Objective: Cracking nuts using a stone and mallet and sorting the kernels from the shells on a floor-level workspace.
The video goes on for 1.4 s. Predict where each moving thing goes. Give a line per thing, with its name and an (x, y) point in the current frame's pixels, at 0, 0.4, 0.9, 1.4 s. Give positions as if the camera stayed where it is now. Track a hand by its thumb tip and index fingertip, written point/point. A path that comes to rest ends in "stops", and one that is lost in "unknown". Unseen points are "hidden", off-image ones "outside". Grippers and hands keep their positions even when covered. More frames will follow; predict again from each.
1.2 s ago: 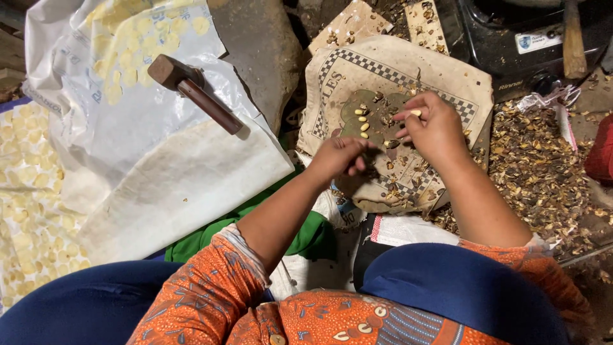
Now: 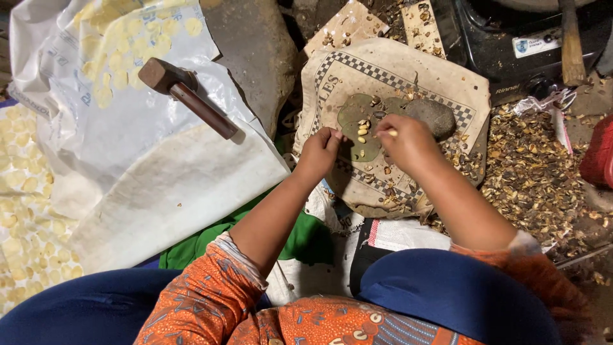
pale nut kernel: (392, 133) (382, 122) (388, 129) (394, 138)
left hand: (339, 136)/(341, 141) (362, 150)/(358, 138) (351, 149)/(349, 140) (346, 154)/(349, 141)
right hand: (382, 140)/(377, 136) (379, 134)/(382, 124) (365, 125)/(368, 121) (379, 141)/(388, 138)

